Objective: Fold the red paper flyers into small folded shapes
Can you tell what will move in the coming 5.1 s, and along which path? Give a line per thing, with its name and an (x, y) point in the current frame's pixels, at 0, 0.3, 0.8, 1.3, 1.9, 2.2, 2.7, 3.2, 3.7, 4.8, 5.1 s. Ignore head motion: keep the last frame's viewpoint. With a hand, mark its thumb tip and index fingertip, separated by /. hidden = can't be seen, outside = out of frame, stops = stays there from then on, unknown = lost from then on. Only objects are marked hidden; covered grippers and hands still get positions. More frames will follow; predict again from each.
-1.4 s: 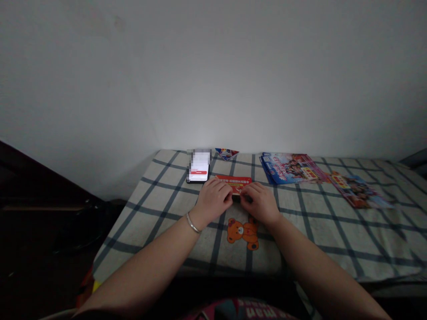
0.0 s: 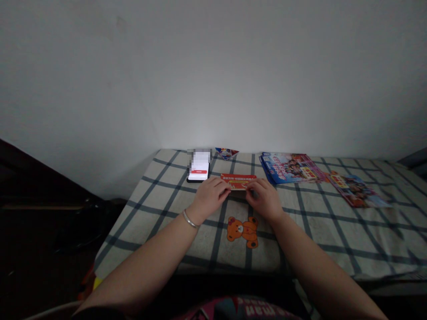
red and white paper flyer: (238, 182) (238, 183) (236, 183) (235, 180) (234, 179) (236, 178) (238, 181) (236, 184) (238, 185) (243, 191) (244, 190)
left hand: (228, 191)/(228, 191) (231, 193)/(230, 195) (228, 190)/(228, 191) (224, 187)/(224, 188) (222, 186)/(222, 187) (223, 188)/(224, 188) (222, 189)/(227, 189) (231, 197)/(233, 199) stops
right hand: (249, 191)/(246, 191) (242, 194)/(240, 195) (250, 192)/(247, 192) (255, 189)/(253, 189) (262, 186)/(259, 184) (259, 186)/(257, 182) (254, 189)/(253, 190) (247, 200)/(244, 201) (252, 196)/(248, 196) (252, 190)/(250, 191) (250, 189)/(249, 189)

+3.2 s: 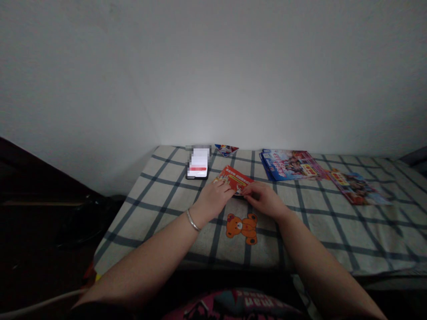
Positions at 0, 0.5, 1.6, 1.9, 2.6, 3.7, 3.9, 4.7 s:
red and white paper flyer: (236, 181) (237, 182) (243, 188) (244, 187) (243, 189) (238, 190) (237, 191) (236, 194)
left hand: (230, 194)/(232, 196) (228, 192)/(230, 191) (228, 197)/(232, 197) (228, 195)/(231, 194) (230, 193)/(233, 181) (227, 185)/(229, 185) stops
right hand: (246, 197)/(243, 197) (251, 193)/(247, 193) (251, 187)/(250, 188) (249, 186)/(249, 186) (248, 183)/(247, 184) (244, 186)/(245, 178) (243, 187)/(243, 184) (240, 190)/(240, 188)

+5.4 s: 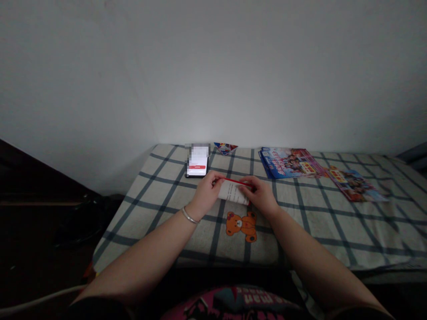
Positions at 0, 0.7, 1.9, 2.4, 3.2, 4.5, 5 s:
left hand: (222, 180)/(224, 179) (218, 177)/(220, 178) (224, 183)/(225, 184) (225, 183)/(227, 185) (227, 187)/(226, 187) (227, 197)/(230, 186) (224, 197)/(229, 185)
right hand: (241, 187)/(239, 183) (243, 183)/(241, 182) (246, 183)/(245, 184) (246, 183)/(241, 183) (241, 188)/(242, 185) (239, 195)/(242, 184) (246, 196)/(243, 184)

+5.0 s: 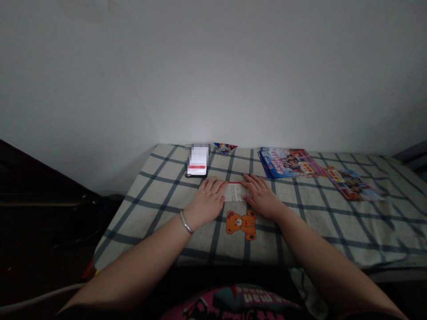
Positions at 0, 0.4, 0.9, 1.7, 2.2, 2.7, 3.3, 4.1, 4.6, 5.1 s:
red and white paper flyer: (234, 192) (235, 192) (236, 192) (235, 185) stops
left hand: (223, 196)/(229, 185) (224, 195)/(229, 186) (222, 199)/(226, 195) (228, 202)/(233, 197) (227, 202)/(232, 198) (228, 202)/(232, 199) (225, 201)/(227, 199) (224, 197)/(228, 187) (230, 195)/(231, 191) (233, 194)/(231, 193)
right hand: (245, 196)/(242, 184) (250, 197)/(243, 185) (249, 198)/(245, 190) (243, 198)/(235, 197) (242, 199)/(233, 197) (248, 195)/(241, 195) (258, 190)/(253, 192) (253, 188)/(249, 184) (242, 192)/(239, 192) (239, 194)/(238, 193)

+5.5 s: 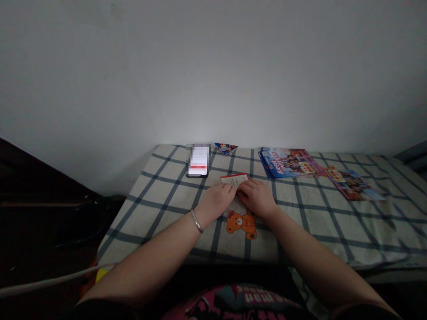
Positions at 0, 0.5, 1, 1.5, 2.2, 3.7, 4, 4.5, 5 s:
left hand: (231, 192)/(232, 194) (234, 194)/(234, 192) (234, 192)/(232, 194) (236, 192)/(233, 195) (229, 188)/(229, 190) (230, 191)/(231, 193) (226, 189)/(228, 191) (223, 187)/(225, 189) (217, 188)/(220, 189)
right hand: (240, 193)/(239, 193) (241, 192)/(238, 191) (241, 192)/(241, 194) (241, 193)/(240, 195) (252, 188)/(249, 188) (242, 193)/(240, 195) (248, 191)/(245, 192) (252, 189)/(248, 189) (256, 187)/(252, 186)

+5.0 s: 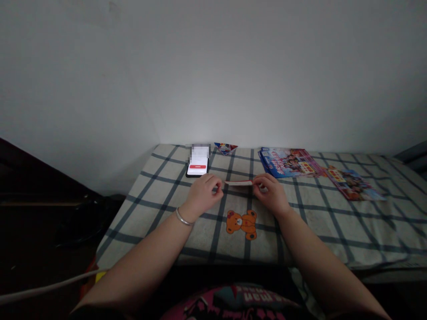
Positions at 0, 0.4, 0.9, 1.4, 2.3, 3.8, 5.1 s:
left hand: (217, 188)/(220, 189) (226, 193)/(229, 184) (228, 199)/(231, 182) (227, 196)/(235, 188) (230, 197)/(239, 184) (222, 190)/(228, 185) (224, 190)/(230, 181)
right hand: (256, 187)/(252, 186) (250, 189)/(247, 189) (251, 188)/(247, 188) (250, 189)/(245, 178) (250, 188)/(244, 183) (249, 191)/(241, 187) (244, 204)/(236, 200)

